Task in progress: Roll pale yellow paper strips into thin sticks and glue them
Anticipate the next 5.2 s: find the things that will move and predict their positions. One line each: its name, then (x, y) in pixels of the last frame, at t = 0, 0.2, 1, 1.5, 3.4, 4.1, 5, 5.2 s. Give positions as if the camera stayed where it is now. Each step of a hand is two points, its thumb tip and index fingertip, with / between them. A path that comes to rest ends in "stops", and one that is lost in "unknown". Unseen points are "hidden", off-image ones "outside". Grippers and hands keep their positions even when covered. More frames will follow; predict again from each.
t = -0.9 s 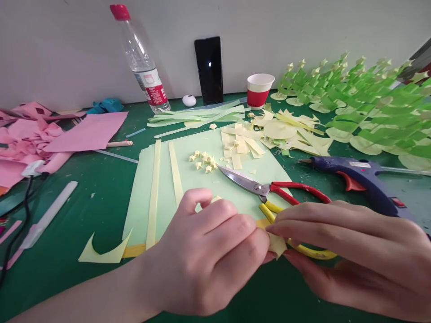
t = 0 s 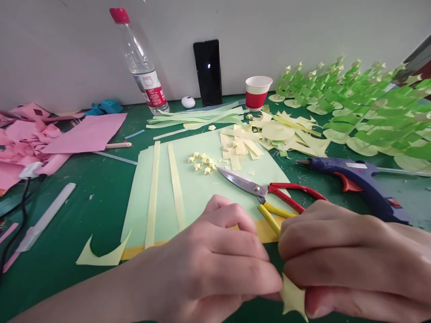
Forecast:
pale yellow paper star: (294, 297) (293, 304) (283, 261) hidden (193, 172) stops
pale yellow folded pentagon star: hidden (215, 204) (215, 204) (215, 204) (215, 204) (218, 195) (261, 221) (265, 225)
left hand: (264, 264)/(270, 299) (279, 284)/(273, 317) (270, 265)/(264, 269) unknown
right hand: (307, 305)/(289, 293) (295, 317)/(318, 319) (304, 265)/(302, 270) unknown

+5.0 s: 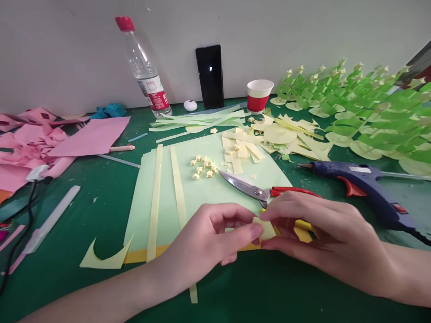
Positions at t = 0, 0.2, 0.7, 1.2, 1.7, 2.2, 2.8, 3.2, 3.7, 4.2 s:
left hand: (272, 237)/(269, 240) (273, 237)/(265, 252) (266, 236)/(259, 241) (251, 242)/(253, 245) (249, 247)/(253, 253) (255, 260)/(259, 272) (260, 251)/(248, 258) (261, 253)/(260, 254) (264, 259)/(257, 268) (273, 289)/(258, 292)
right hand: (266, 234)/(267, 225) (266, 253)/(274, 236) (267, 248)/(260, 228) (265, 251)/(255, 235) (268, 255)/(251, 242) (271, 270)/(253, 251) (278, 267)/(260, 249) (279, 280)/(284, 253) (275, 287)/(285, 262) (277, 307)/(275, 277)

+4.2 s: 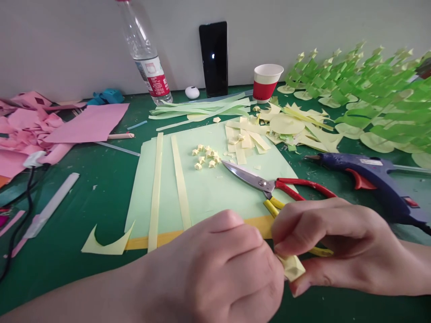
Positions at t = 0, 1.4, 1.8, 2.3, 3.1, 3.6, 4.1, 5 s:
pale yellow folded pentagon star: (292, 266) (287, 260) (287, 253) (285, 256) (292, 237) (298, 252) (295, 255) (295, 254)
left hand: (283, 280)/(264, 281) (286, 265)/(298, 257) (278, 248)/(298, 247) (285, 247)/(297, 261) (278, 235)/(278, 246) (284, 245)/(273, 241) (278, 252)/(269, 267) (278, 251)/(267, 251)
right hand: (285, 298)/(285, 267) (285, 282)/(273, 268) (288, 258)/(270, 252) (293, 266)/(273, 262) (297, 258)/(292, 232) (298, 277)/(291, 245) (291, 275)/(293, 250) (298, 281)/(297, 251)

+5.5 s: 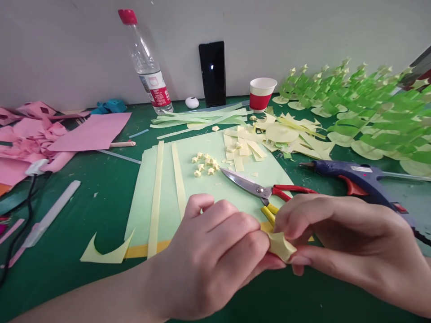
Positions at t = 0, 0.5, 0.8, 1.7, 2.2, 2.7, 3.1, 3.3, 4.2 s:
pale yellow folded pentagon star: (281, 247) (280, 258) (278, 248) (282, 252) (280, 244) (276, 238) (272, 237) (271, 238) (275, 248)
left hand: (276, 254)/(256, 252) (262, 259)/(255, 273) (264, 248)/(254, 268) (260, 244)/(254, 260) (271, 230)/(257, 280) (258, 225)/(255, 268) (260, 238)/(256, 254) (262, 242)/(251, 255) (262, 241)/(260, 261)
right hand: (288, 264)/(293, 244) (284, 280)/(271, 257) (287, 260)/(267, 238) (280, 273)/(277, 256) (280, 253)/(278, 247) (282, 241)/(287, 257) (281, 245)/(286, 261) (278, 244)/(290, 265) (271, 246)/(284, 267)

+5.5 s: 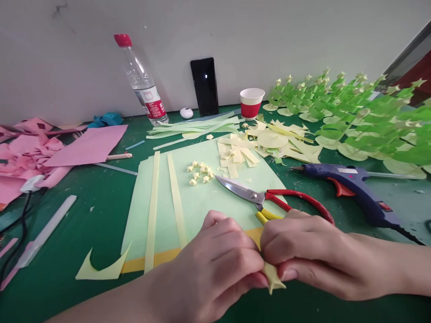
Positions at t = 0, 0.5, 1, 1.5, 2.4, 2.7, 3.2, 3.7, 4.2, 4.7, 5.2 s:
pale yellow folded pentagon star: (273, 277) (259, 244) (255, 235) hidden hidden hidden hidden hidden hidden hidden hidden
short pale yellow paper strip: hidden hidden hidden hidden hidden hidden hidden hidden (218, 143) (215, 117) (255, 131)
left hand: (258, 277)/(258, 279) (254, 243)/(248, 260) (246, 236)/(245, 261) (229, 209)/(228, 208) (194, 169)/(193, 160) (190, 158)/(188, 147) (243, 223)/(253, 221) (256, 242)/(260, 239) (252, 237)/(260, 235) (227, 197)/(250, 192) (246, 202)/(251, 192)
right hand: (283, 274)/(279, 286) (270, 246)/(265, 251) (265, 237)/(264, 252) (251, 210)/(240, 215) (189, 171)/(190, 163) (192, 153)/(193, 146) (216, 146)/(216, 141) (215, 145)/(215, 141) (211, 135)/(212, 132) (223, 106)/(226, 104) (264, 124)/(263, 124)

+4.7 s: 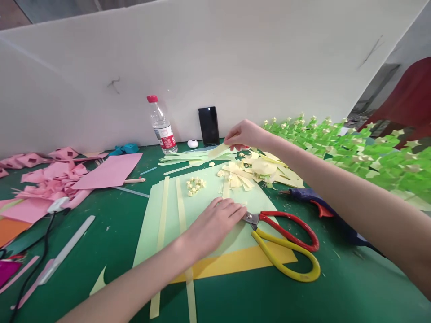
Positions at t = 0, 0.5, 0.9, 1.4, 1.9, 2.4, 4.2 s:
scissors with red and yellow handles: (263, 227) (263, 227) (253, 216) (255, 213) (253, 217) (256, 199) hidden
short pale yellow paper strip: (218, 151) (247, 164) (261, 181) (249, 243) (242, 268) (242, 268) (251, 270)
left hand: (227, 217)/(246, 213) (243, 221)/(247, 213) (238, 214)/(242, 205) (265, 232)/(260, 256) (259, 265)/(244, 297) (257, 266)/(238, 294) (248, 280)/(251, 306)
right hand: (223, 144)/(225, 142) (252, 159)/(253, 158) (271, 171)/(275, 179) (246, 217)/(259, 234) (258, 235)/(253, 228) (268, 213)/(267, 203) unknown

